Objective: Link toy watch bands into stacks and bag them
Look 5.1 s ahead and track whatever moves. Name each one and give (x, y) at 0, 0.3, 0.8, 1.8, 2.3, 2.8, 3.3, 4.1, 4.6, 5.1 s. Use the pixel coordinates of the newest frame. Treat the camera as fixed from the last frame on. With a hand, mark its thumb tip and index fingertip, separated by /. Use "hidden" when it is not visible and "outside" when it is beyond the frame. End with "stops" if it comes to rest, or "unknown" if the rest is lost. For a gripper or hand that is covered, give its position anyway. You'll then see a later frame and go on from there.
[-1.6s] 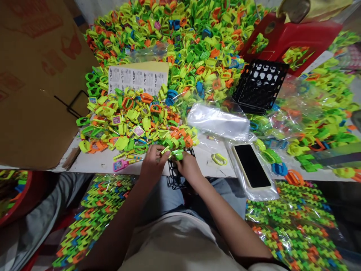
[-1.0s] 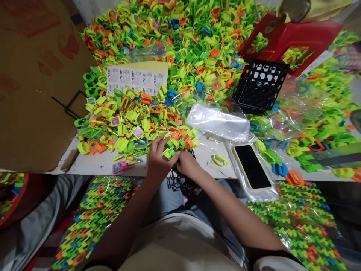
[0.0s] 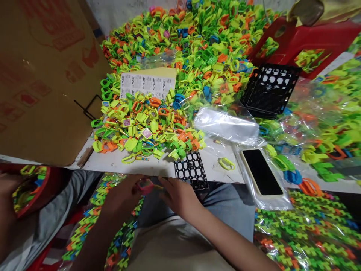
black perforated watch rack: (190, 169) (190, 169) (188, 172) (187, 178) (190, 177) (188, 168) (188, 172) (189, 175) (190, 178) (190, 181)
pink toy watch: (146, 186) (194, 174) (197, 158) (184, 154) (189, 151) (189, 154) stops
yellow toy watch: (130, 159) (130, 159) (130, 159) (130, 159) (130, 159) (129, 158) (154, 191) (211, 157) (199, 157) (196, 156)
left hand: (142, 187)/(146, 179) (181, 184)/(183, 168) (191, 167)/(186, 141) (187, 155)/(189, 142) (194, 152)/(191, 138) (132, 162)/(130, 155) (161, 193)/(161, 184) (191, 156)/(192, 147) (200, 165)/(193, 149) (198, 158)/(194, 146)
right hand: (163, 193)/(160, 182) (188, 173)/(184, 171) (191, 162)/(185, 161) (187, 162)/(184, 164) (187, 160)/(185, 162) (183, 186)/(180, 187) outside/(170, 241) (195, 160)/(192, 159) (196, 162)/(191, 159) (194, 162)/(189, 160)

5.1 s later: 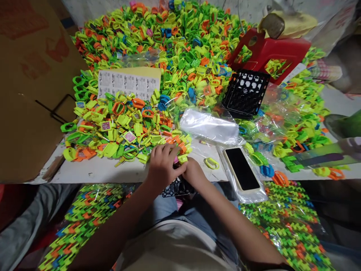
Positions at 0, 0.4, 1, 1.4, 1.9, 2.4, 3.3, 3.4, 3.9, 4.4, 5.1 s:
black perforated watch rack: (177, 185) (179, 182) (176, 183) (175, 179) (176, 177) (178, 176) (179, 182) stops
yellow toy watch: (143, 158) (143, 158) (143, 158) (142, 162) (142, 167) (196, 183) (197, 161) (197, 163) (186, 158) (188, 155) (189, 159)
left hand: (184, 161)/(180, 150) (185, 158)/(185, 145) (185, 159)/(184, 145) (171, 158)/(170, 145) (141, 167)/(142, 165) (180, 188)/(180, 178) (195, 165)/(190, 142) (195, 166)/(191, 143) (191, 158)/(192, 144) (193, 156)/(192, 145) (191, 155)/(193, 147)
right hand: (181, 165)/(176, 163) (182, 163)/(179, 165) (180, 163)/(178, 166) (182, 166)/(179, 164) (175, 189)/(170, 186) (187, 182)/(185, 178) (191, 164)/(183, 160) (191, 165)/(183, 162) (188, 167)/(183, 166) (187, 162)/(184, 164) (185, 163)/(183, 163)

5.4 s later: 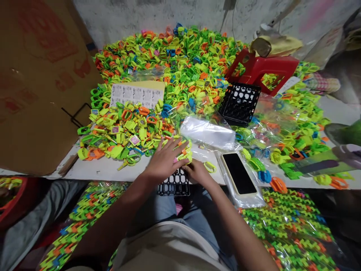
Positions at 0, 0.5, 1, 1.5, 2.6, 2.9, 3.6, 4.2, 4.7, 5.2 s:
black perforated watch rack: (174, 181) (172, 172) (176, 173) (172, 171) (177, 177) (176, 174) (180, 174) (175, 174) (176, 175) (178, 176)
green toy watch: (133, 160) (133, 160) (176, 184) (178, 175) (165, 168) (165, 168) (165, 168) hidden hidden hidden
yellow toy watch: hidden hidden (128, 160) (128, 160) (128, 160) (119, 153) (148, 185) (184, 176) (180, 175) (173, 171)
left hand: (185, 158)/(187, 143) (123, 171)/(122, 166) (155, 193)/(157, 190) (157, 174)/(161, 165) (137, 167)/(134, 161) (121, 158)/(120, 155) (145, 196)/(148, 193) (174, 180)/(171, 160) (177, 181)/(172, 159) (172, 172)/(172, 157)
right hand: (184, 165)/(184, 165) (165, 195)/(161, 186) (157, 191)/(157, 186) (166, 176)/(163, 176) (168, 177)/(166, 176) (168, 186)/(165, 186) (158, 190)/(153, 176) (176, 177)/(171, 174) (179, 181)/(174, 180) (176, 178)/(173, 178)

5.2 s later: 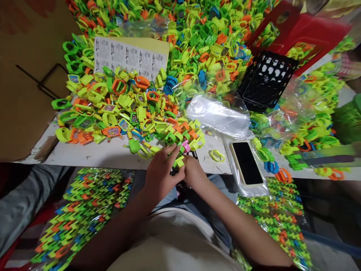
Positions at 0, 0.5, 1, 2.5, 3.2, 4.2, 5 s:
blue toy watch: (137, 135) (137, 135) (137, 135) hidden (121, 112) (202, 156) (193, 159)
left hand: (179, 163)/(182, 147) (183, 159)/(185, 142) (183, 163)/(183, 143) (135, 132)/(138, 135) (121, 114)/(119, 114) (184, 162)/(181, 152) (178, 162)/(176, 158)
right hand: (180, 168)/(177, 167) (180, 162)/(177, 163) (179, 162)/(174, 162) (175, 182)/(169, 182) (134, 180)/(127, 167) (188, 161)/(189, 161) (184, 161)/(182, 160)

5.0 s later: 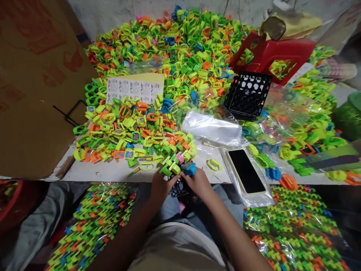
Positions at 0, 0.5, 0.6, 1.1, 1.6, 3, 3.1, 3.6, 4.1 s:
blue toy watch: (190, 169) (189, 170) (189, 169) (185, 168) (180, 167) (181, 165) stops
left hand: (177, 173)/(174, 169) (175, 171)/(175, 168) (176, 170)/(176, 167) (169, 176)/(165, 161) (182, 170)/(184, 153) (185, 169)/(184, 152) (185, 170)/(183, 152) (141, 172)/(137, 167) (129, 185)/(131, 183)
right hand: (181, 172)/(180, 171) (181, 172)/(179, 172) (181, 172)/(179, 172) (182, 173)/(179, 172) (182, 174)/(177, 174) (181, 172)/(176, 171) (181, 171)/(176, 170) (188, 178)/(185, 172) (189, 193)/(168, 216)

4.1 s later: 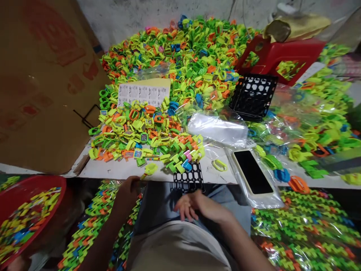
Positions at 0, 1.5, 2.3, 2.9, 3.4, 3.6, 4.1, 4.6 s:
yellow toy watch: (150, 169) (198, 169) (195, 165) (196, 163) (197, 161) stops
left hand: (138, 182)/(141, 180) (198, 176)/(193, 157) (187, 176)/(178, 156) (187, 172)/(186, 168) (187, 168)/(188, 166) (188, 169)/(187, 167) (185, 171)/(177, 165) (179, 168)/(177, 152)
right hand: (194, 189)/(175, 211) (195, 173)/(190, 172) (195, 171)/(195, 168) (190, 164)/(190, 162) (192, 161)/(192, 159) (199, 164)/(197, 157) (198, 171)/(197, 164) (189, 172)/(187, 170)

